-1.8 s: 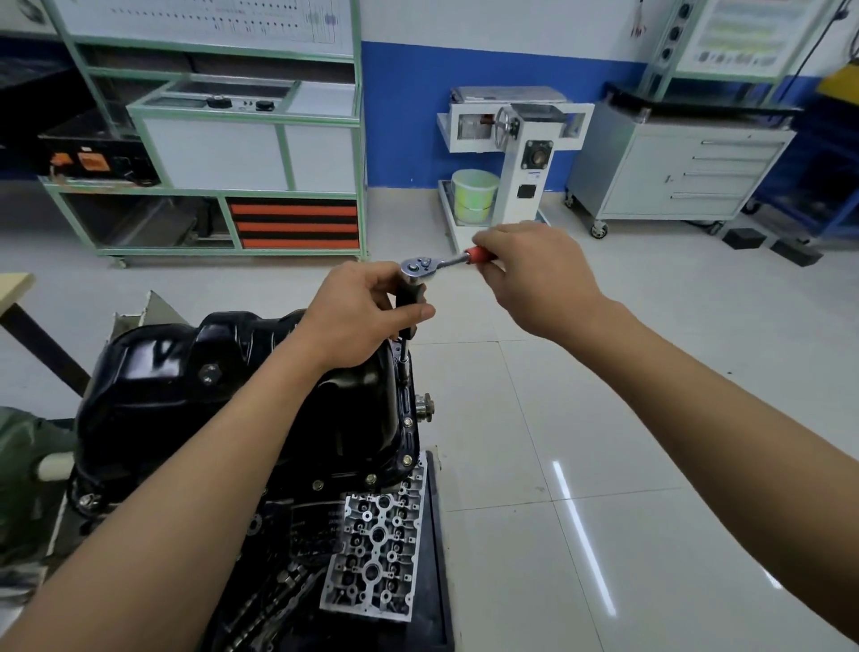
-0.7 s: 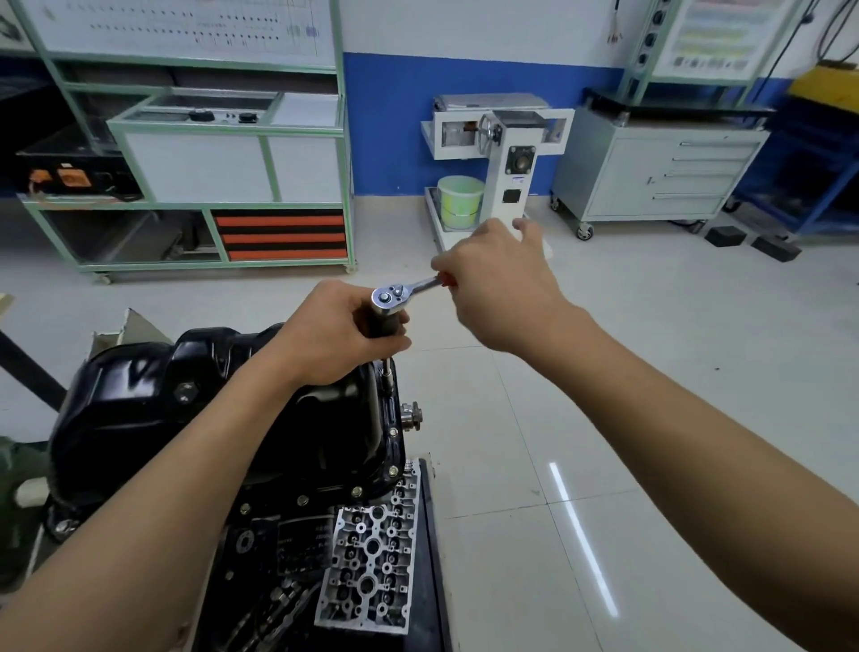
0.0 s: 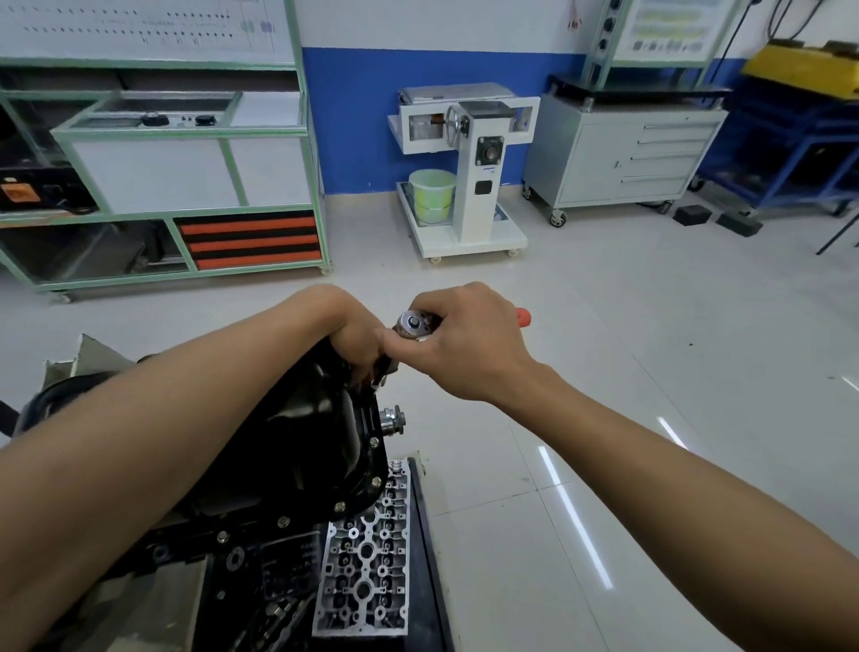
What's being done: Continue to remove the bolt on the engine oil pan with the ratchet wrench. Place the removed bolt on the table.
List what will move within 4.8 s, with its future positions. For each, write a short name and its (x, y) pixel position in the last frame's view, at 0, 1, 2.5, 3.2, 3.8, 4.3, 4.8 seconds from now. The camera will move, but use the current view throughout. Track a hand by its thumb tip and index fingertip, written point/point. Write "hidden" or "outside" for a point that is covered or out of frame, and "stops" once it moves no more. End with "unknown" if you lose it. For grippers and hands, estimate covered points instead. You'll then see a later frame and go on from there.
red-handled ratchet wrench with socket extension: (424, 323) (500, 295) (508, 349) (509, 359) (480, 277) outside outside
small metal bolt: hidden hidden hidden hidden (297, 234) outside outside
left hand: (353, 378)/(369, 377) (360, 392)/(370, 391) (369, 380)/(369, 375) (380, 387)/(367, 382) (309, 239)/(316, 237) outside outside
right hand: (380, 325)/(422, 341) (480, 292)/(524, 319) (499, 332)/(522, 369) (502, 344)/(521, 378) (470, 256)/(493, 293) outside outside

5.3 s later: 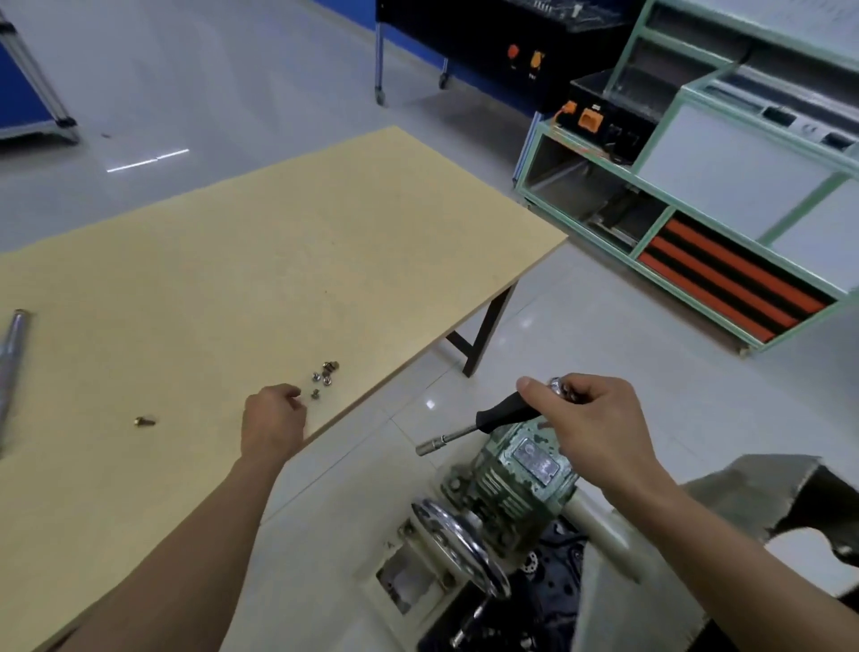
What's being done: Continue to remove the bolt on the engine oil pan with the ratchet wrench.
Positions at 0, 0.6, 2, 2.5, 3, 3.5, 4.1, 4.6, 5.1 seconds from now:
red-handled ratchet wrench with socket extension: (534, 399) outside hidden hidden hidden hidden hidden hidden hidden
left hand: (290, 406)/(297, 396) outside unknown
right hand: (522, 377)/(569, 424) outside unknown

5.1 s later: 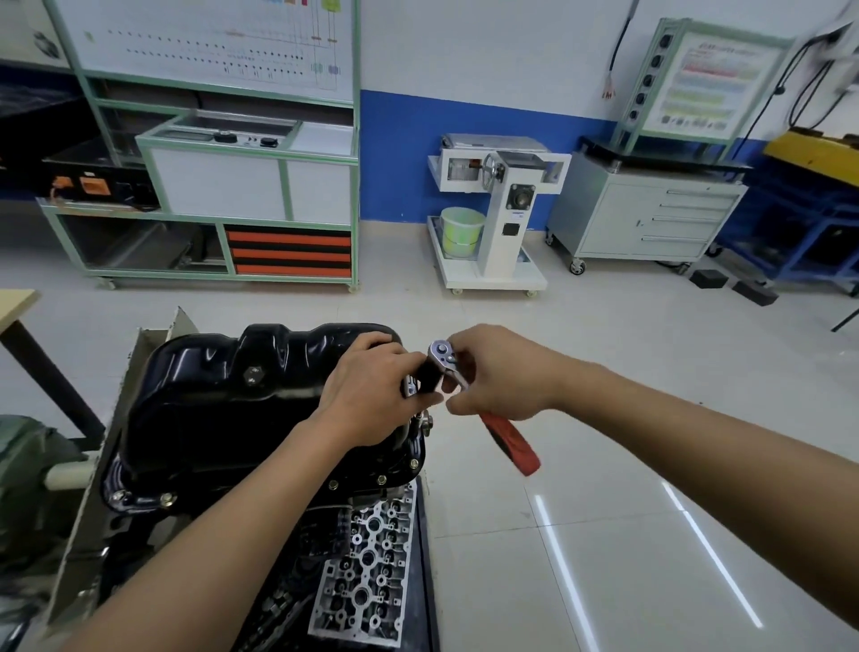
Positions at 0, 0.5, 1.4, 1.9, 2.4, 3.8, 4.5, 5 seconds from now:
red-handled ratchet wrench with socket extension: (459, 379) (443, 344) (468, 340) (470, 342) (456, 384) (449, 381) (477, 345) (459, 331)
left hand: (443, 388)/(423, 380) (442, 379)/(421, 376) (445, 379)/(425, 360) (443, 375)/(429, 361) (443, 371)/(434, 363) (440, 363)/(431, 359) (444, 373)/(443, 351) (445, 369)/(413, 364)
right hand: (452, 401)/(458, 385) (443, 355)/(450, 347) (512, 322)/(501, 321) (478, 344)/(518, 346) (457, 429)/(487, 453) (446, 440)/(492, 437) (514, 344)/(519, 341) (472, 312)/(488, 324)

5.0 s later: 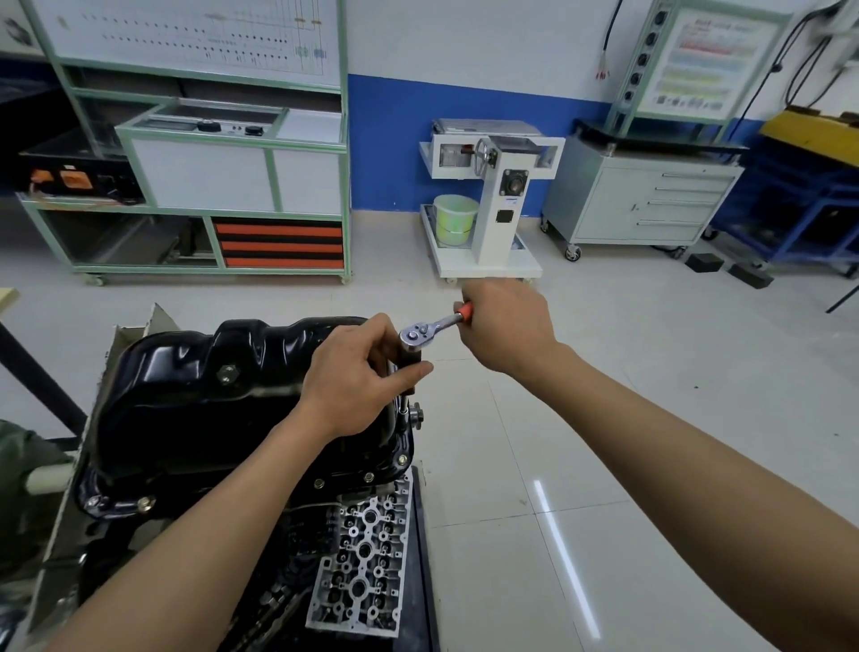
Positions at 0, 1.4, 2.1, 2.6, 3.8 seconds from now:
red-handled ratchet wrench with socket extension: (444, 323) (427, 312) (441, 389) (464, 357) (419, 381)
left hand: (429, 363)/(397, 359) (424, 372)/(404, 359) (433, 372)/(428, 350) (428, 378)/(424, 350) (418, 367)/(413, 349)
right hand: (459, 302)/(475, 314) (446, 288)/(426, 294) (414, 469)/(455, 485) (510, 373)/(498, 383) (365, 467)/(365, 472)

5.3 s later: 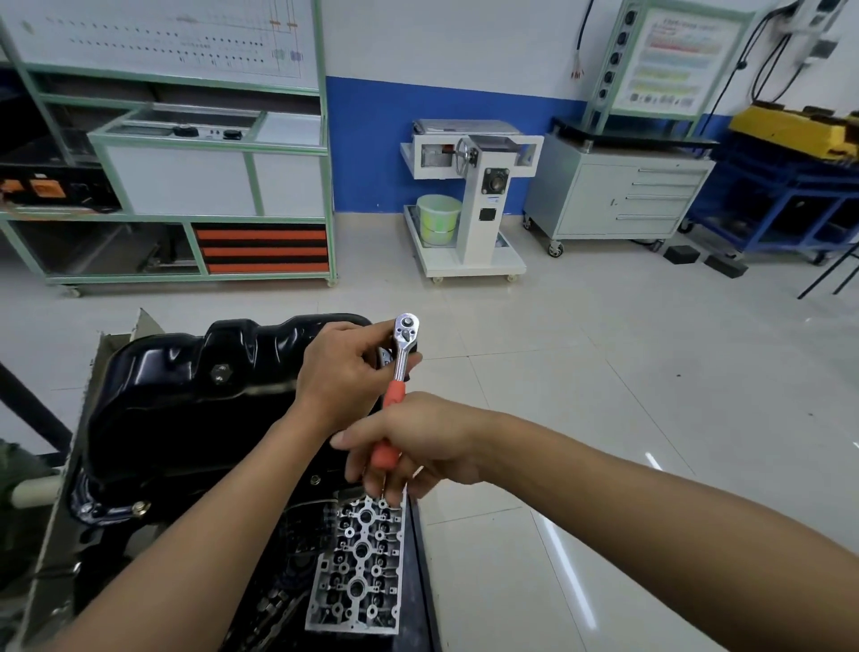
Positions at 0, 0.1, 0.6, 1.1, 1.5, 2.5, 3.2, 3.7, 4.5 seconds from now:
red-handled ratchet wrench with socket extension: (400, 364) (404, 369) (453, 338) (441, 321) (404, 368) (427, 312) (404, 361) (436, 342) (423, 365)
left hand: (418, 354)/(408, 333) (415, 356)/(412, 328) (420, 362)/(410, 345) (423, 363)/(408, 355) (430, 355)/(401, 353) (419, 367)/(405, 358) (426, 352)/(379, 353) (406, 373)/(413, 360) (429, 358)/(390, 353)
right hand: (331, 448)/(353, 480) (353, 466)/(371, 488) (505, 367)/(468, 372) (465, 316)/(479, 321) (344, 448)/(368, 474) (441, 293)/(437, 288) (365, 426)/(379, 427) (474, 361)/(449, 370) (400, 435)/(419, 442)

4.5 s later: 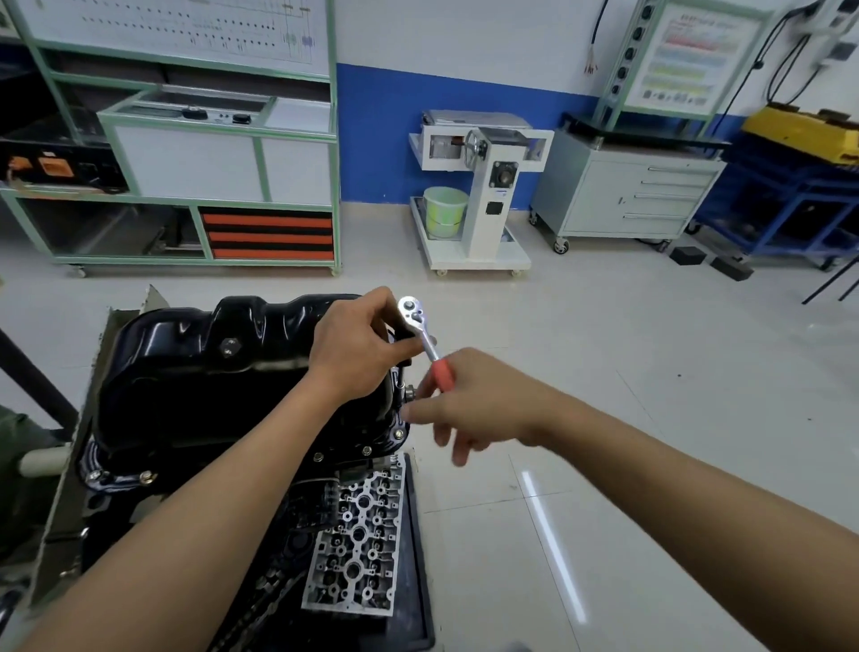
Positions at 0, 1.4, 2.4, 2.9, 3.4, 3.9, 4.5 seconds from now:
red-handled ratchet wrench with socket extension: (428, 345) (443, 339) (447, 298) (425, 345) (441, 292) (461, 313) (443, 335)
left hand: (434, 339)/(396, 334) (429, 339)/(416, 324) (416, 355)/(421, 339) (421, 341)/(407, 330) (407, 352)/(418, 337) (421, 340)/(420, 318) (423, 346)/(427, 317)
right hand: (404, 412)/(422, 420) (419, 397)/(458, 414) (466, 282)/(465, 282) (400, 400)/(453, 426) (474, 280)/(455, 280) (473, 334)/(506, 330) (486, 370)/(490, 385)

